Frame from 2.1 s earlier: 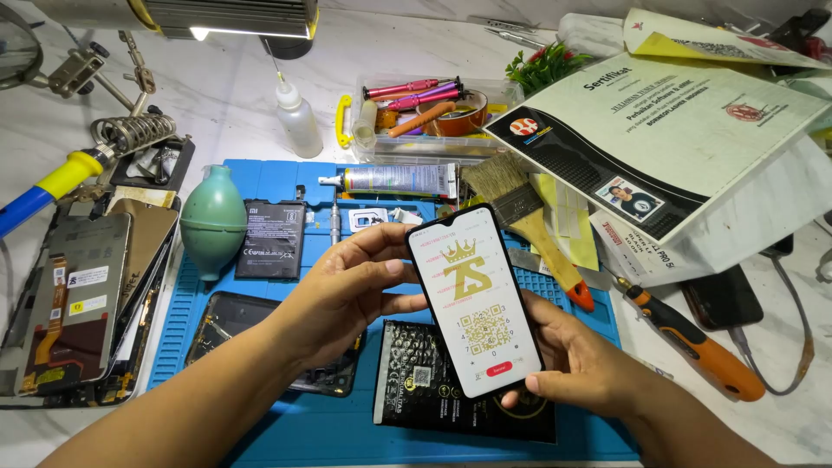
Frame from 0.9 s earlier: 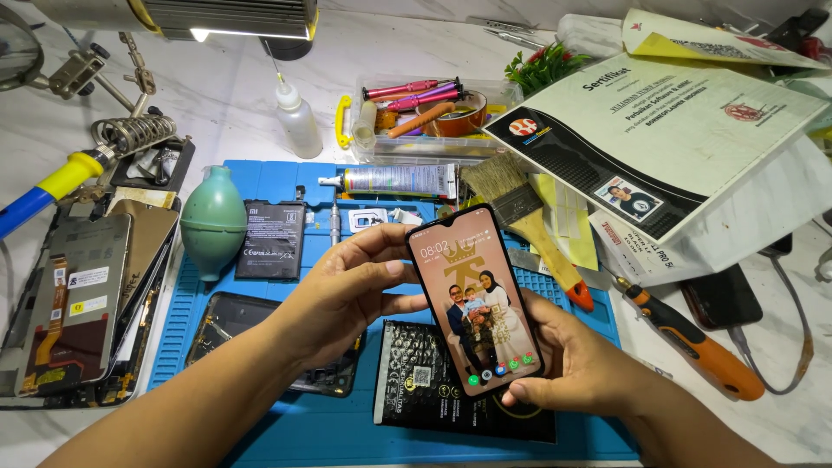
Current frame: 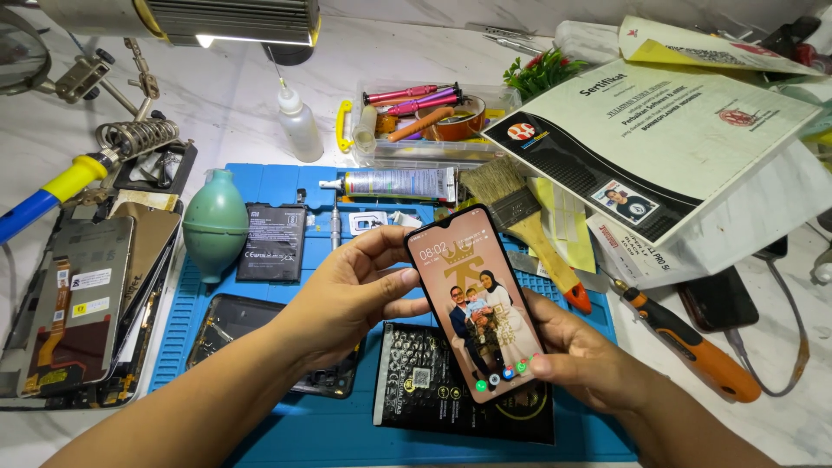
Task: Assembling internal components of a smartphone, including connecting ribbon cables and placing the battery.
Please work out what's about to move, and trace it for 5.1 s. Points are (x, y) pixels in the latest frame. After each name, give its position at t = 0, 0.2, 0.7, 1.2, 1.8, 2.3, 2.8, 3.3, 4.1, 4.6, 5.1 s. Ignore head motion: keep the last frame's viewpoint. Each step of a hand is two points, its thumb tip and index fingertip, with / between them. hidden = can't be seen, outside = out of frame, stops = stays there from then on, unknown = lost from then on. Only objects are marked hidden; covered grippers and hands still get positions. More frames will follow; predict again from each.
smartphone with open back: (476, 303) (483, 303) (486, 296) (489, 296) (491, 299) (492, 303) (492, 313) (482, 355) (471, 386) (466, 387) (462, 384)
left hand: (414, 276)/(417, 242) (415, 270)/(415, 246) (415, 274)/(415, 239) (409, 270)/(415, 247) (398, 258)/(408, 251) (400, 263)/(409, 259) (399, 282)/(411, 272) (395, 361)/(409, 342) (388, 339)/(422, 337) (394, 342)/(414, 344) (375, 259)/(391, 253)
right hand: (534, 366)/(491, 289) (562, 332)/(494, 286) (563, 318)/(485, 297) (566, 299)/(471, 323) (560, 307)/(480, 313) (565, 318)/(482, 315) (568, 332)/(487, 337) (561, 371)/(480, 353) (517, 439)/(485, 381) (498, 437)/(471, 386) (497, 438)/(478, 371)

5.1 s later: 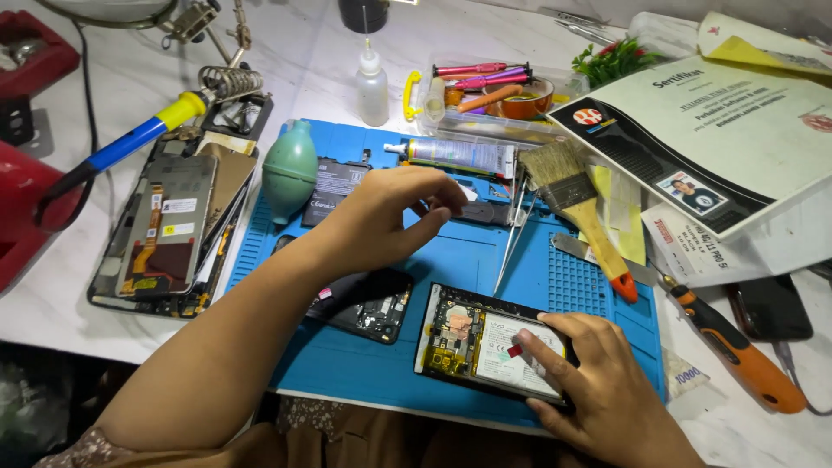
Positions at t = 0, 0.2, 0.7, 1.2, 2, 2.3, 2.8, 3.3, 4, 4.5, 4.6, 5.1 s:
smartphone with open back: (502, 348) (496, 350) (495, 351) (490, 345) (470, 346) (471, 342) (458, 344) (475, 344) stops
strip of yellow translucent tape: (450, 360) (445, 358) (446, 359) (447, 358) hidden hidden (483, 365) (640, 303) (574, 294) stops
left hand: (446, 212)/(461, 209) (435, 195)/(454, 192) (254, 280)/(258, 254) (368, 320)/(363, 265) (214, 239)/(222, 237) (209, 240)/(217, 241) (318, 266)/(318, 234) (352, 321)/(352, 254) (369, 330)/(377, 265) (366, 339)/(380, 276) (369, 341)/(381, 289) (368, 342)/(362, 310)
right hand: (530, 402)/(523, 335) (530, 402)/(529, 329) (533, 404)/(532, 329) (531, 399)/(532, 323) (420, 346)/(399, 349) (427, 357)/(416, 354) (502, 361)/(489, 355) (689, 333)/(653, 298) (638, 315)/(638, 313) (611, 320)/(614, 319) (606, 321)/(611, 320) (598, 329)/(602, 323)

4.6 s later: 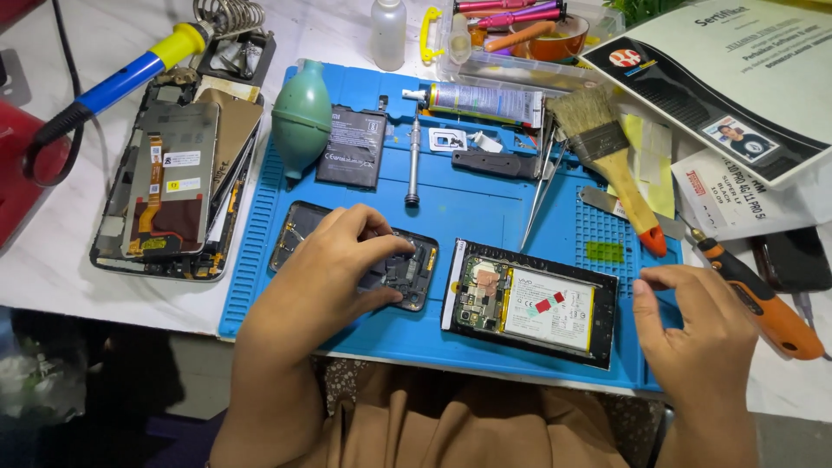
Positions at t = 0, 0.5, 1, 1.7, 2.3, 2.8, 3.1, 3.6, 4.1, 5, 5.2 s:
black plastic motherboard cover: (408, 269) (408, 269) (408, 269) hidden hidden (482, 310) (488, 311) (476, 305) stops
left hand: (398, 302)/(410, 249) (397, 304)/(390, 271) (390, 284)/(383, 263) (409, 365)/(423, 356) (430, 425)/(461, 444) (467, 302)/(472, 295) (468, 307)/(461, 309) (458, 288)/(441, 288) (455, 293)/(441, 298) stops
right hand: (642, 278)/(647, 276) (635, 286)/(638, 280) (592, 297)/(593, 295) (499, 348)/(498, 330) (477, 360)/(453, 339) (503, 324)/(500, 314) (521, 304)/(504, 298) (481, 281)/(471, 293) (491, 275)/(465, 284) (483, 271)/(471, 275) (484, 275)/(471, 275)

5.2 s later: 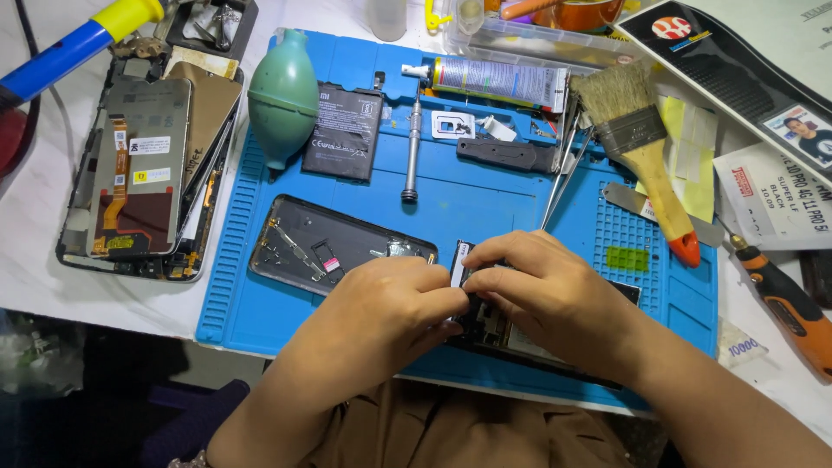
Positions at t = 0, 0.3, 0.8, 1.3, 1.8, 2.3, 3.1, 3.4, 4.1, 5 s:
left hand: (453, 315)/(435, 319) (451, 313)/(435, 321) (459, 327)/(441, 321) (459, 332)/(447, 316) (454, 329)/(437, 312) (458, 328)/(443, 310) (454, 326)/(457, 300) (454, 326)/(450, 305) (454, 338)/(463, 289) (448, 338)/(458, 296)
right hand: (484, 291)/(469, 291) (483, 285)/(468, 282) (494, 271)/(485, 267) (493, 270)/(479, 268) (488, 267)/(479, 268) (484, 269)/(476, 261) (501, 266)/(487, 262) (504, 270)/(490, 266) (502, 265)/(478, 260) (506, 265)/(490, 256)

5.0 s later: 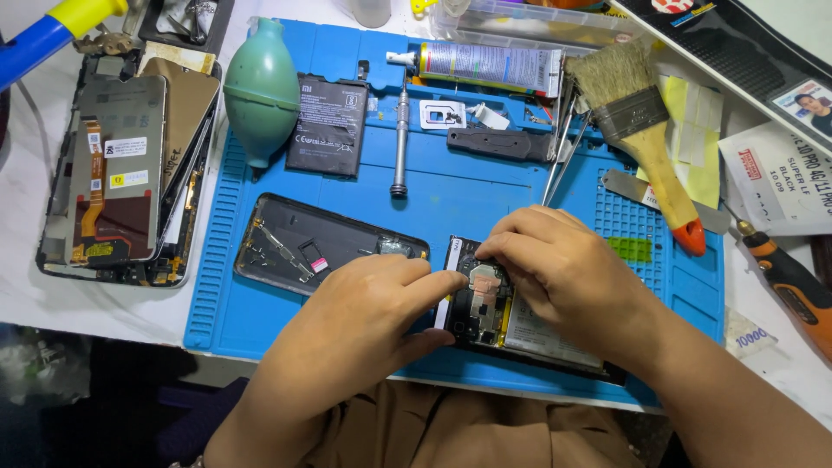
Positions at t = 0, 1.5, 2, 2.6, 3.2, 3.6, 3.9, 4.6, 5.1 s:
left hand: (441, 339)/(449, 296) (443, 334)/(449, 293) (478, 447)/(469, 430) (431, 347)/(411, 340) (441, 322)/(429, 316) (445, 314)/(424, 317) (444, 315)/(429, 311) (440, 313)/(428, 313) (438, 310)/(428, 313)
right hand: (499, 262)/(482, 253) (475, 324)/(466, 265) (478, 287)/(447, 276) (465, 277)/(454, 269) (471, 278)/(457, 270) (472, 276)/(461, 268) (471, 279)/(460, 269) (468, 328)/(454, 270) (467, 336)/(453, 271)

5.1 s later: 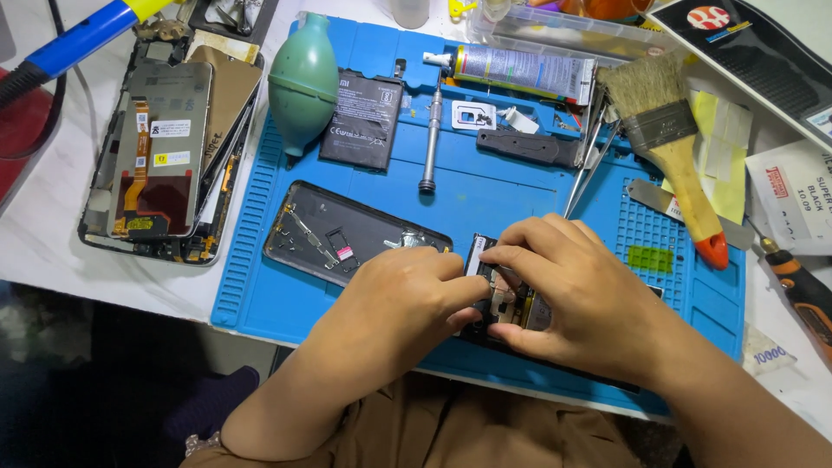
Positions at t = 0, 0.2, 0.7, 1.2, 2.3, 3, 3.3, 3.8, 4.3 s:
left hand: (462, 303)/(454, 305) (459, 303)/(454, 305) (461, 313)/(473, 286) (465, 314)/(453, 294) (482, 308)/(492, 276) (467, 324)/(488, 276) (469, 305)/(443, 319) (462, 298)/(467, 308) (452, 292)/(462, 307)
right hand: (490, 330)/(481, 266) (489, 333)/(479, 263) (488, 337)/(490, 258) (487, 342)/(496, 265) (491, 330)/(502, 267) (494, 337)/(505, 278) (492, 339)/(504, 275) (490, 338)/(504, 276) (513, 285)/(514, 263)

